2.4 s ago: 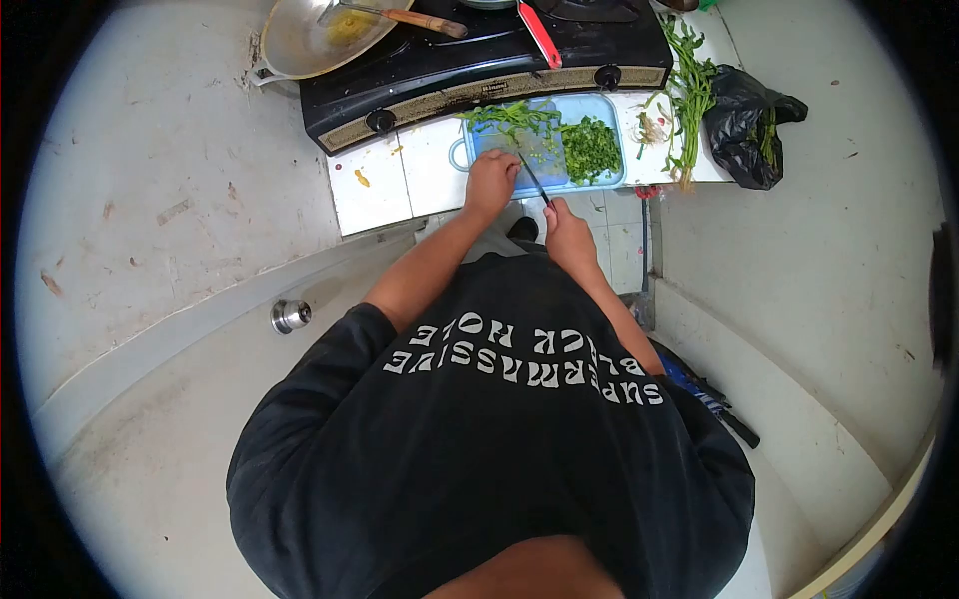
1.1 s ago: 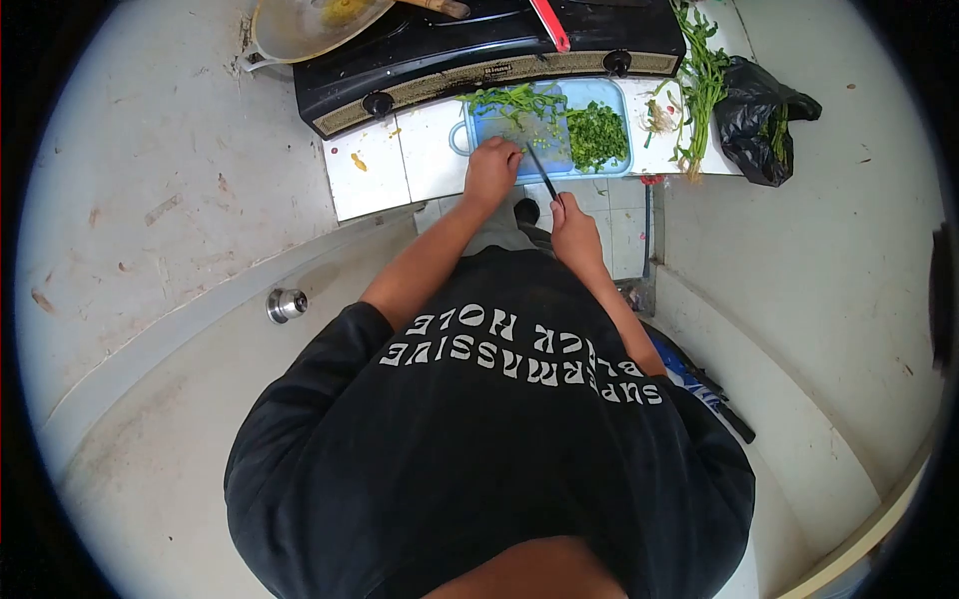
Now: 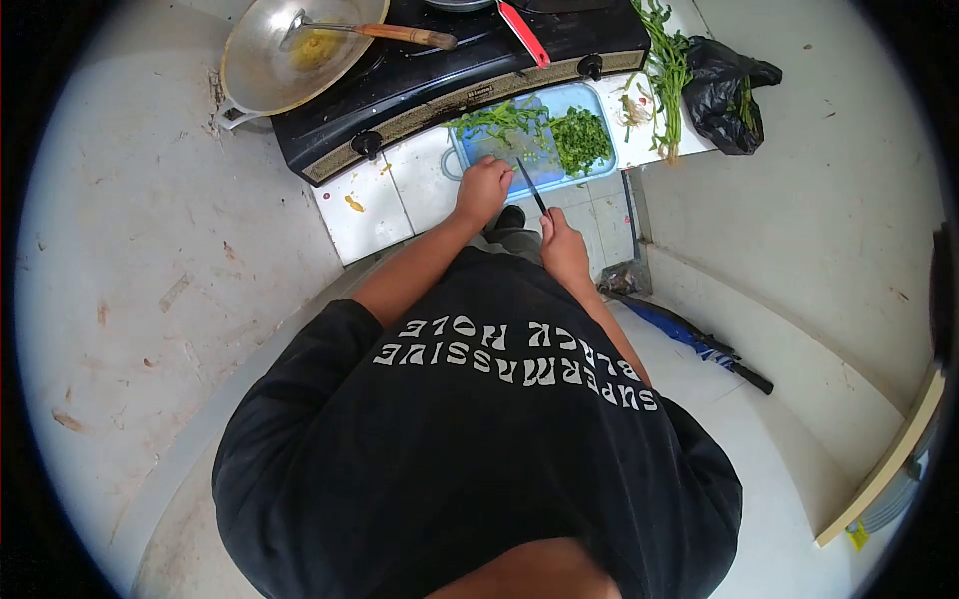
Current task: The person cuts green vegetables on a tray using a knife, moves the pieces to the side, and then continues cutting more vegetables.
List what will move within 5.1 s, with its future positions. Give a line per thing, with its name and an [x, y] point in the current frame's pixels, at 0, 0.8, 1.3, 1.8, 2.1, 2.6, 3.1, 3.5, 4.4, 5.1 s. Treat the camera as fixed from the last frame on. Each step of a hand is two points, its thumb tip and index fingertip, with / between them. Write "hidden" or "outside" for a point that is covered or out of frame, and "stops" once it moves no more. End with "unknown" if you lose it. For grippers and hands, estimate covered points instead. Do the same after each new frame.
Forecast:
right hand: [545, 219]/[547, 216] [539, 218]/[542, 214] [534, 212]/[537, 210] [533, 212]/[537, 210] [530, 206]/[533, 204] [535, 211]/[538, 207] [527, 209]/[532, 207] stops

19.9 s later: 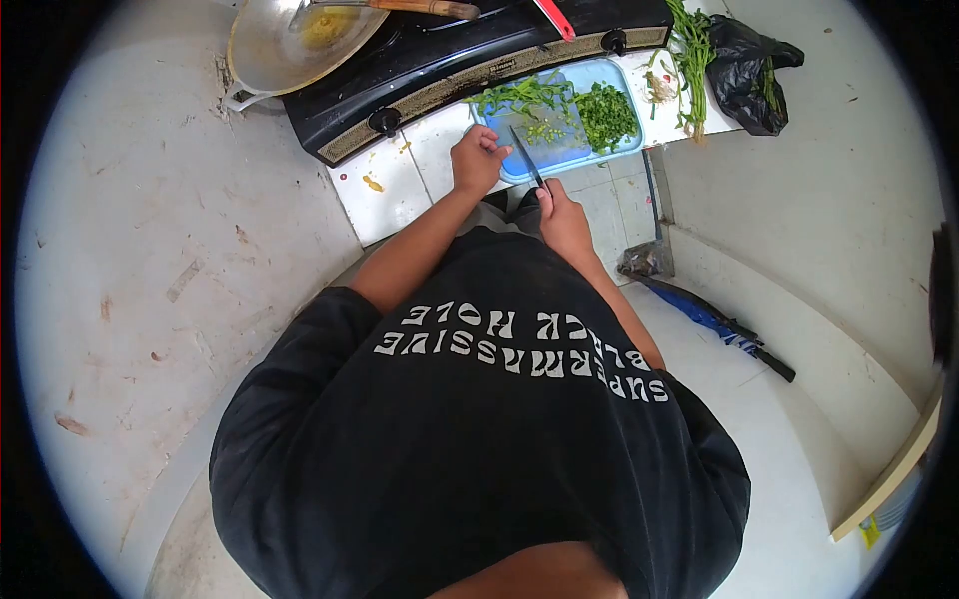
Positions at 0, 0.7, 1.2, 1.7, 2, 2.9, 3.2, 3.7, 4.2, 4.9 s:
black kitchen knife: [530, 163] [525, 160] [538, 168] [555, 156] [546, 159] [626, 142] [658, 151] [676, 157] [659, 141] [635, 139]
small heap of chopped stalk pieces: [544, 132] [544, 132] [544, 132] [553, 128] [560, 132] [595, 128] stops
left hand: [508, 151]/[494, 140] [511, 150]/[490, 135] [507, 155]/[483, 147] [502, 160]/[486, 145] [502, 161]/[487, 147] [526, 148]/[522, 132] [587, 105]/[586, 90] [560, 91]/[558, 90] [526, 105]/[522, 94] [545, 92]/[542, 83]
right hand: [541, 193]/[543, 190] [540, 184]/[541, 177] [549, 195]/[553, 193] [564, 183]/[567, 179] [560, 186]/[563, 181] [640, 164]/[637, 160] [668, 176]/[664, 173] [683, 184]/[680, 181] [671, 168]/[667, 161] [648, 165]/[645, 160]

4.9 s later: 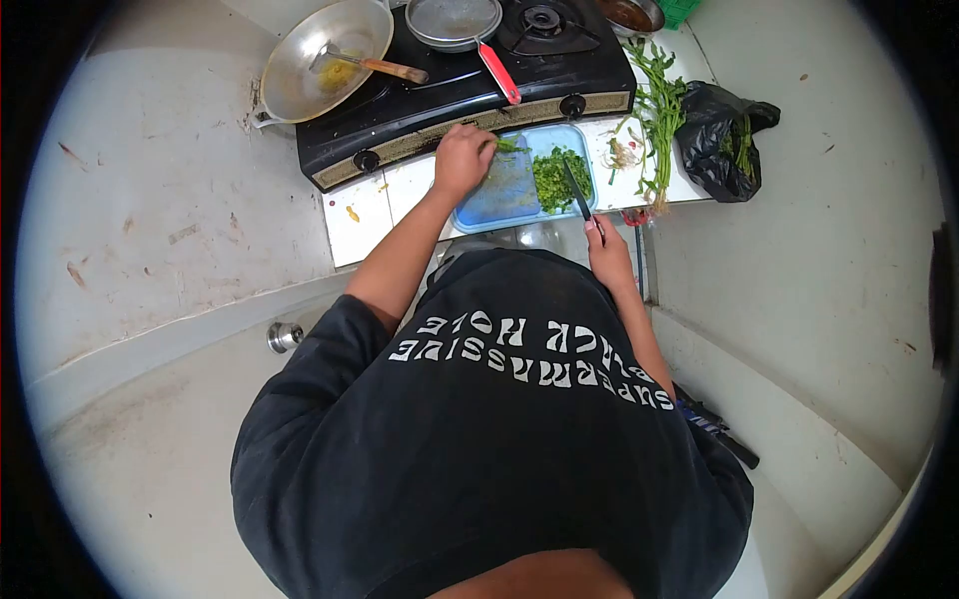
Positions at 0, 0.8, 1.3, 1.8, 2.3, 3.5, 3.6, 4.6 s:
black kitchen knife: [580, 199] [586, 199] [580, 204] [550, 200] [513, 204] [497, 211] [496, 206] [501, 219]
thin green vegetable stalk: hidden [469, 161] [498, 184] [498, 185] [497, 183] [488, 186] stops
left hand: [492, 149]/[492, 142] [470, 161]/[466, 157] [494, 187]/[491, 181] [496, 192]/[491, 192] [495, 193]/[492, 193] [485, 195]/[485, 192] stops
right hand: [588, 224]/[591, 220] [592, 222]/[593, 218] [588, 228]/[590, 224] [566, 227]/[569, 221] [526, 226]/[529, 224] [503, 234]/[510, 235] [501, 233]/[509, 233] [503, 244]/[509, 244]

